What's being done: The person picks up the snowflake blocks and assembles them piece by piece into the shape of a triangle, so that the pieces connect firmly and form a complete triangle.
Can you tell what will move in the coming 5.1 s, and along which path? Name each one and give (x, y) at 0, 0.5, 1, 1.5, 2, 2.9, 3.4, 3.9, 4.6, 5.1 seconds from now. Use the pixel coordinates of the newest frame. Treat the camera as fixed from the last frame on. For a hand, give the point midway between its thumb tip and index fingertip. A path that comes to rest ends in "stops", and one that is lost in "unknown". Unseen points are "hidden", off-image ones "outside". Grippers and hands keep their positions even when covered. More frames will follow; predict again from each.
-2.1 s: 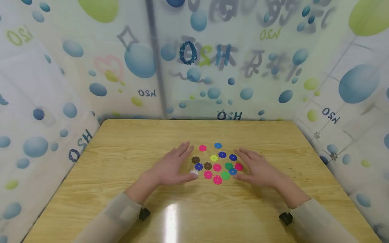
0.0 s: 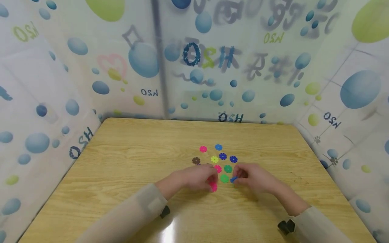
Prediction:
pink snowflake block: (213, 186) (212, 165) (210, 161) (210, 161) (212, 162) (209, 164) (204, 161) stops
light blue snowflake block: (234, 179) (228, 160) (218, 160) (218, 160) (218, 160) (215, 166) (210, 162) stops
pink snowflake block: (239, 169) (239, 169) hidden hidden hidden hidden (239, 169) (235, 167) (222, 164) (219, 165)
left hand: (211, 188) (210, 165) (207, 158) (206, 157) (208, 158) (208, 164) (202, 162) (204, 162) stops
right hand: (231, 180) (226, 162) (218, 161) (217, 162) (217, 161) (214, 167) (236, 169) (231, 167) (219, 163) (217, 165)

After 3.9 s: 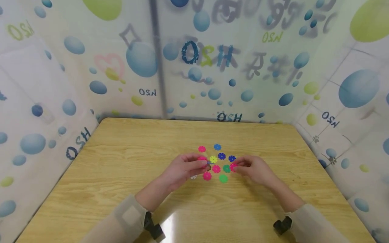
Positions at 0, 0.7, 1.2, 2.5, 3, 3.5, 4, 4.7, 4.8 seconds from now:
pink snowflake block: (202, 161) (202, 160) (202, 162) (195, 163) stops
pink snowflake block: (233, 167) (220, 164) (217, 165) (210, 165) (211, 166) stops
right hand: (230, 167) (218, 163) (216, 165) (230, 162) (224, 169) (225, 166) (220, 166) stops

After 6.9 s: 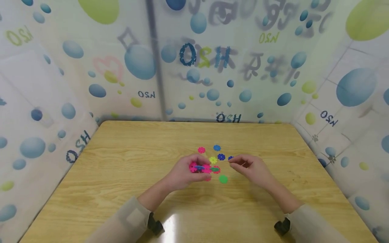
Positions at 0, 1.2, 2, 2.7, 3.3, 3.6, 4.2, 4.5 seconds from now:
dark blue snowflake block: (231, 159) (229, 165) (223, 170) (222, 170) (222, 165) (220, 166) (218, 166) (217, 167)
right hand: (227, 164) (227, 164) (219, 168) (217, 168) (217, 162) (219, 166) stops

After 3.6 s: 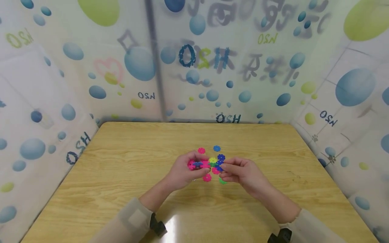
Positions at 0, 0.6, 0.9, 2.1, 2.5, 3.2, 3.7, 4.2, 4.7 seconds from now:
pink snowflake block: (191, 165) (191, 165) (188, 167) (187, 164) (186, 160) (199, 159) (202, 161) (201, 168) (230, 216)
light blue snowflake block: (198, 164) (197, 165) (195, 166) (195, 164) (194, 161) (203, 166) (204, 167) (205, 175) (224, 209)
pink snowflake block: (205, 165) (204, 165) (202, 167) (203, 164) (201, 163) (207, 174) (204, 176) (206, 181) (220, 203)
dark green snowflake block: (213, 165) (211, 166) (209, 167) (210, 165) (209, 164) (211, 181) (204, 185) (210, 189) (215, 197)
dark blue snowflake block: (220, 166) (218, 167) (217, 167) (217, 166) (216, 165) (214, 189) (204, 194) (210, 196) (211, 191)
light green snowflake block: (222, 181) (222, 181) (222, 181) (225, 179) (226, 180) (219, 159) (213, 159) (210, 161) (220, 157)
left hand: (206, 165) (205, 166) (202, 167) (200, 165) (200, 162) (202, 166) (202, 168) (198, 169) (209, 183)
right hand: (218, 166) (217, 167) (219, 165) (220, 180) (222, 182) (217, 158) (212, 160) (209, 161) (218, 158)

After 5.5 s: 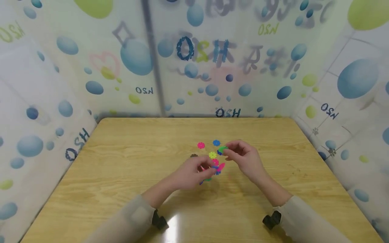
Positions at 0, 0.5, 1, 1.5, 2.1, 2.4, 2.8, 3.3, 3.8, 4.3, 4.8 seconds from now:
pink snowflake block: (221, 167) (209, 152) (205, 150) (205, 152) (205, 157) (206, 159) (201, 158) stops
light blue snowflake block: (218, 171) (210, 161) (202, 156) (204, 159) (205, 163) (206, 164) (201, 164) (199, 162) stops
pink snowflake block: (211, 179) (206, 167) (199, 163) (203, 167) (207, 171) (207, 172) (201, 172) (200, 170) stops
dark green snowflake block: (208, 180) (205, 176) (196, 171) (202, 176) (208, 179) (208, 181) (202, 180) (202, 178) (197, 178) stops
dark blue snowflake block: (201, 182) (203, 185) (193, 178) (202, 184) (210, 187) (209, 190) (202, 188) (203, 186) (198, 186) stops
light green snowflake block: (222, 149) (216, 151) (214, 151) (214, 152) (212, 154) (212, 156) (208, 156) (206, 154) (204, 153) (206, 154) (206, 156)
dark blue snowflake block: (220, 153) (220, 153) (220, 153) (220, 153) (220, 153) (220, 153) (220, 153) (220, 153) (224, 152) (215, 154) (213, 158)
left hand: (213, 172) (206, 152) (203, 151) (202, 152) (204, 153) (205, 155) (200, 154) (197, 152) (196, 152) (199, 153) (200, 154)
right hand: (221, 149) (215, 151) (213, 152) (212, 153) (212, 154) (212, 157) (217, 153) (219, 151) (221, 151) (215, 152) (211, 155)

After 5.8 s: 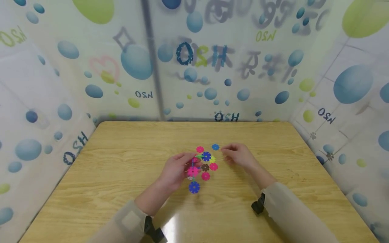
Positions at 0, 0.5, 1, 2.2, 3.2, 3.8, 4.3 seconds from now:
light blue snowflake block: (215, 147) (216, 147) (219, 152) (215, 156) (213, 159) stops
left hand: (193, 155) (193, 156) (194, 155) (193, 155) (193, 155) (201, 160) (201, 162)
right hand: (219, 149) (213, 147) (217, 152) (214, 157) (212, 161) stops

